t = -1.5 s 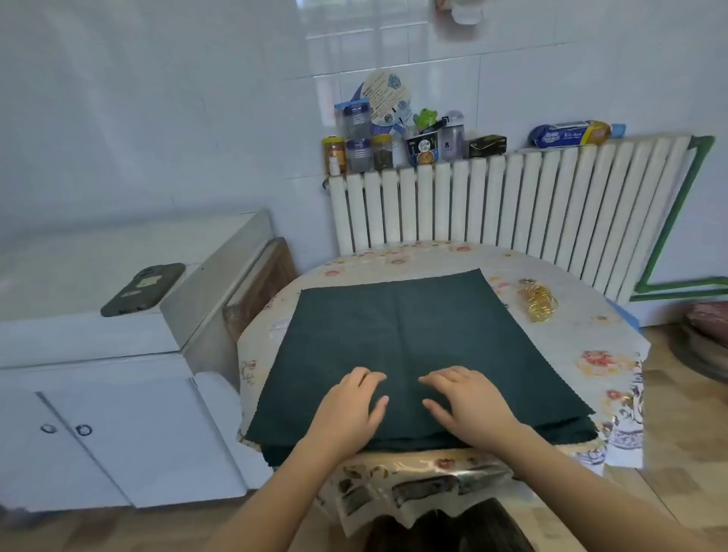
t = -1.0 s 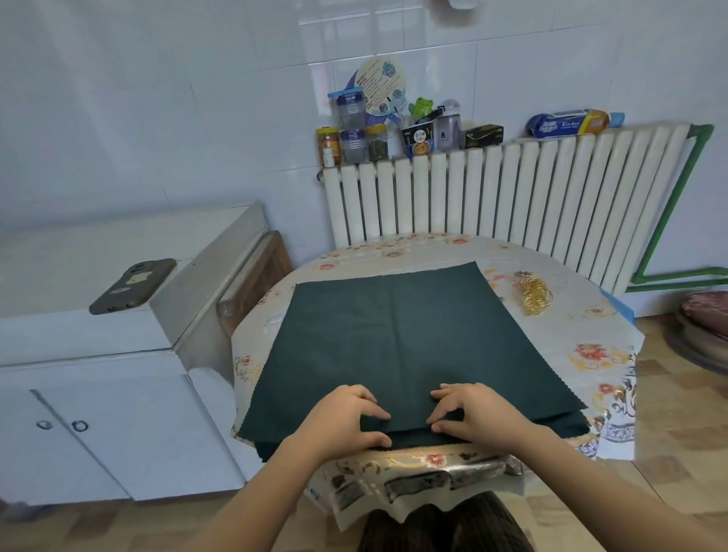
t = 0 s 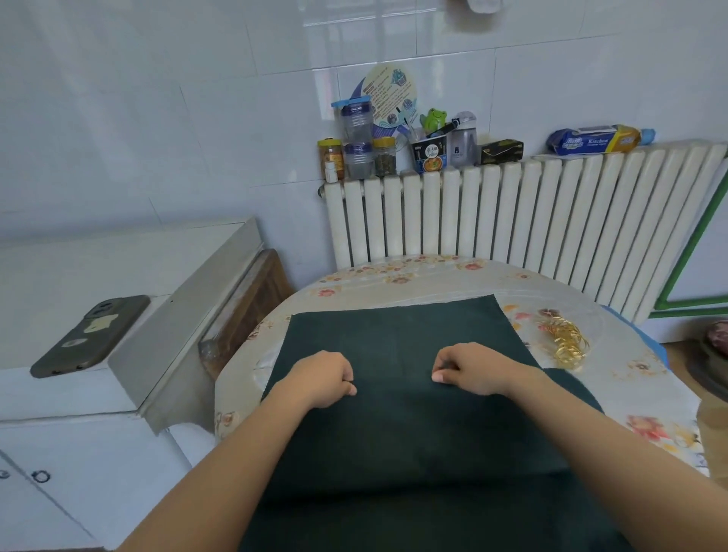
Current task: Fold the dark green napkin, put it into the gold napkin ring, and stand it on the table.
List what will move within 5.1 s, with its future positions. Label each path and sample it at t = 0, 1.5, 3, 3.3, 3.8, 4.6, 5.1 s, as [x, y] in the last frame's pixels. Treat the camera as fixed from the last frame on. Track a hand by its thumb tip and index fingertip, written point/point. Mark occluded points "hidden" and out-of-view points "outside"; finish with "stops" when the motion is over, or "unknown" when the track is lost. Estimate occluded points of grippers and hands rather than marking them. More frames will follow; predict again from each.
dark green napkin: [398, 398] [391, 369] [402, 346] [405, 349] [411, 354] [424, 361] [419, 372]
left hand: [355, 391]/[339, 397] [347, 324]/[350, 326] [366, 370]/[354, 354] [342, 363]/[350, 353] [349, 392]/[348, 365] [387, 353]/[389, 332] [390, 352]/[390, 330]
right hand: [433, 378]/[435, 381] [416, 325]/[412, 312] [371, 330]/[354, 346] [369, 374]/[375, 368] [374, 402]/[381, 397] [387, 409]/[383, 404] [468, 327]/[460, 303]

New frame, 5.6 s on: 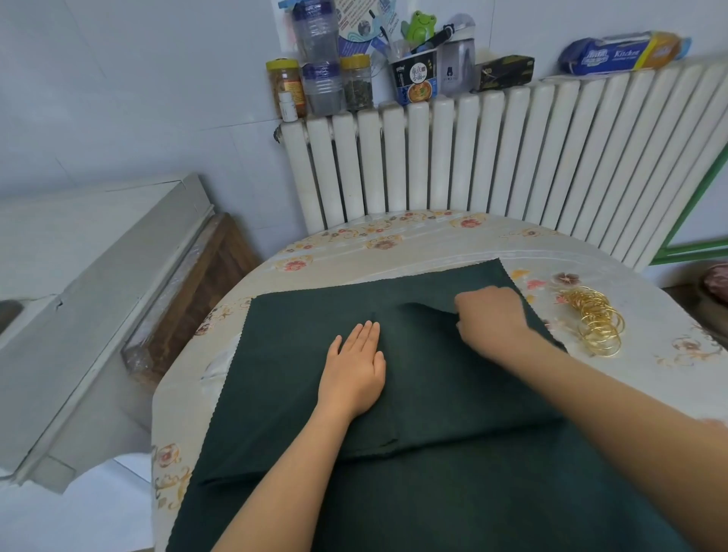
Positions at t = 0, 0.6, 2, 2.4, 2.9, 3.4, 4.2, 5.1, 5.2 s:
dark green napkin: [415, 376] [417, 372] [391, 390] [398, 385] [408, 373] [409, 372] [412, 374] [423, 379] [424, 377]
left hand: [377, 347]/[374, 317] [400, 358]/[397, 332] [333, 471]/[333, 460] [332, 396]/[340, 401] [359, 342]/[362, 322] [348, 340]/[352, 324] [386, 356]/[401, 344] [449, 437]/[436, 425] [451, 437]/[437, 427]
right hand: [468, 311]/[468, 314] [390, 395]/[391, 385] [390, 442]/[402, 449] [374, 446]/[399, 456] [386, 435]/[409, 445] [391, 430]/[396, 420] [391, 440]/[393, 428] [484, 434]/[471, 420] [489, 445]/[487, 440]

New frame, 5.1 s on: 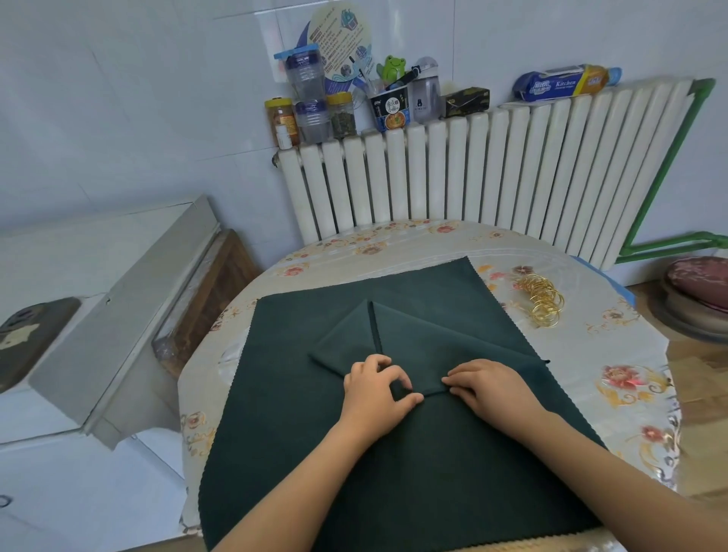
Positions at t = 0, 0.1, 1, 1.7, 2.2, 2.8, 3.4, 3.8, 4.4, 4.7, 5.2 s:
dark green napkin: [398, 347] [399, 346] [383, 354] [381, 355] [379, 353] [384, 363] [397, 406] [398, 410] [388, 400] [385, 396] [389, 393]
left hand: [419, 389]/[410, 383] [421, 389]/[410, 384] [399, 393]/[392, 371] [399, 382]/[394, 365] [386, 373]/[389, 365] [383, 386]/[389, 375] [392, 398]/[396, 380] [396, 407]/[388, 411] [370, 390]/[367, 377] [368, 382]/[365, 379] [369, 381]/[371, 378]
right hand: [447, 387]/[437, 378] [452, 396]/[450, 392] [396, 333]/[393, 324] [393, 333]/[392, 314] [395, 349]/[393, 341] [400, 417]/[406, 421] [429, 431]/[424, 425] [423, 412]/[423, 415] [419, 401]/[414, 401] [422, 407]/[413, 404] [419, 409]/[418, 409]

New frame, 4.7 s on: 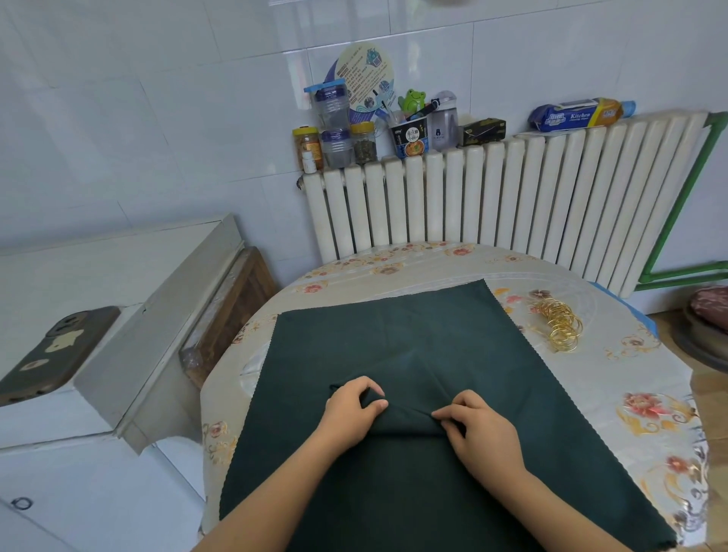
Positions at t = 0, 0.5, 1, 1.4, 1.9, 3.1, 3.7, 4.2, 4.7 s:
dark green napkin: [404, 413] [407, 410] [408, 412] [405, 416] [414, 411] [417, 420] [417, 424] [416, 423] [413, 430]
left hand: [386, 398]/[384, 395] [388, 397]/[390, 395] [385, 399]/[386, 398] [384, 401]/[382, 392] [430, 380]/[442, 373] [405, 414]/[402, 400] [404, 414]/[401, 407] [404, 418]/[408, 396] [401, 430]/[390, 414]
right hand: [440, 426]/[432, 422] [437, 428]/[436, 427] [439, 421]/[435, 419] [434, 436]/[427, 424] [433, 404]/[423, 398] [440, 449]/[451, 437] [436, 416]/[442, 416] [435, 419]/[440, 405] [436, 422]/[440, 412]

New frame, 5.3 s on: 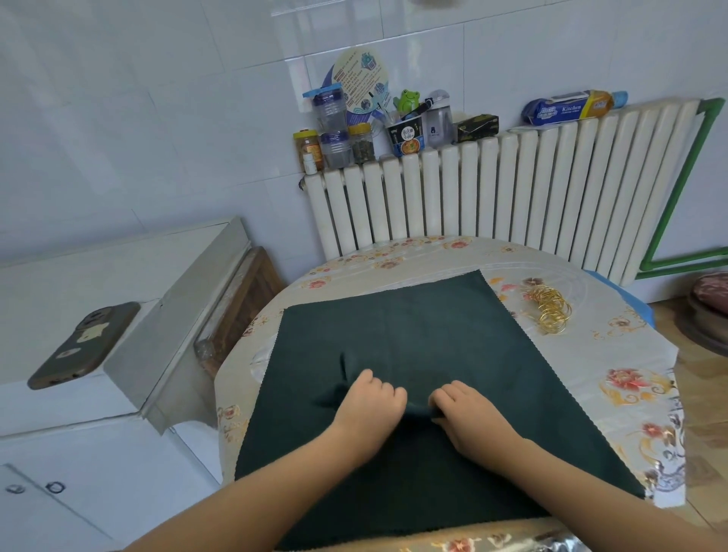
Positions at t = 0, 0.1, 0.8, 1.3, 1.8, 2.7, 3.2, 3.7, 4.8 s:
dark green napkin: [415, 410] [414, 417] [393, 411] [402, 410] [405, 411] [448, 345] [468, 324] [453, 325] [426, 377]
gold leaf napkin ring: hidden hidden hidden hidden hidden hidden hidden [550, 331] [442, 380]
left hand: [378, 414]/[382, 398] [390, 426]/[379, 407] [367, 416]/[347, 395] [367, 407]/[390, 395] [398, 416]/[392, 393] [438, 342]/[437, 337] [460, 318]/[458, 319] [446, 323]/[445, 319] [430, 382]/[440, 372]
right hand: [436, 438]/[438, 422] [436, 427]/[438, 420] [427, 406]/[426, 401] [425, 425]/[421, 419] [426, 421]/[428, 417] [486, 338]/[494, 325] [534, 319]/[573, 316] [543, 337]/[554, 322] [436, 385]/[437, 386]

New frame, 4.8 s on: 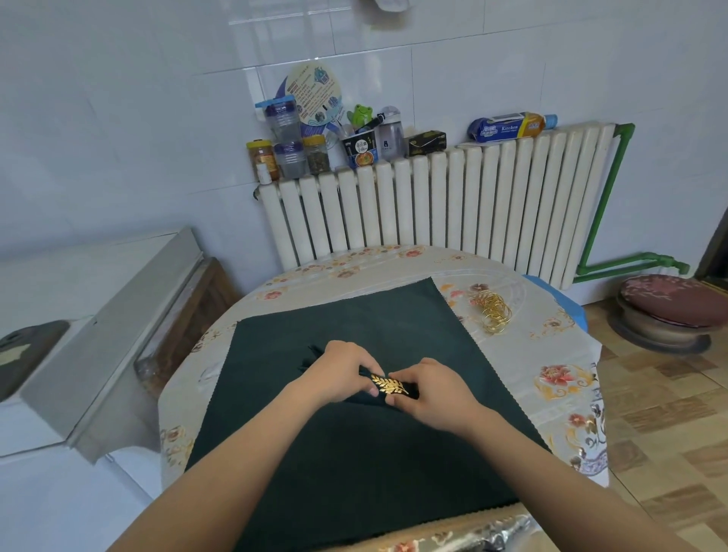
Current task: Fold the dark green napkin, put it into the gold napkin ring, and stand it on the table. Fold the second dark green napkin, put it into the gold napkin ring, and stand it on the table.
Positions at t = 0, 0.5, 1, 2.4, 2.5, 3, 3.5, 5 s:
dark green napkin: [373, 384] [374, 411] [352, 384] [299, 269] stops
gold leaf napkin ring: [388, 385] [378, 414] [355, 387] [299, 272] stops
dark green napkin: [358, 427] [358, 427] [358, 427] [358, 427] [358, 427] [358, 427] [358, 427] [327, 458]
left hand: [379, 388]/[388, 378] [357, 388]/[347, 398] [337, 372]/[341, 377] [290, 267]/[290, 276] [290, 268]/[291, 275] [310, 310]/[309, 307] [336, 445]/[326, 436] [353, 527]/[343, 484]
right hand: [383, 391]/[385, 392] [371, 391]/[380, 400] [364, 369]/[363, 375] [310, 268]/[309, 272] [310, 268]/[309, 271] [320, 311]/[319, 305] [366, 420]/[364, 409] [404, 456]/[417, 468]

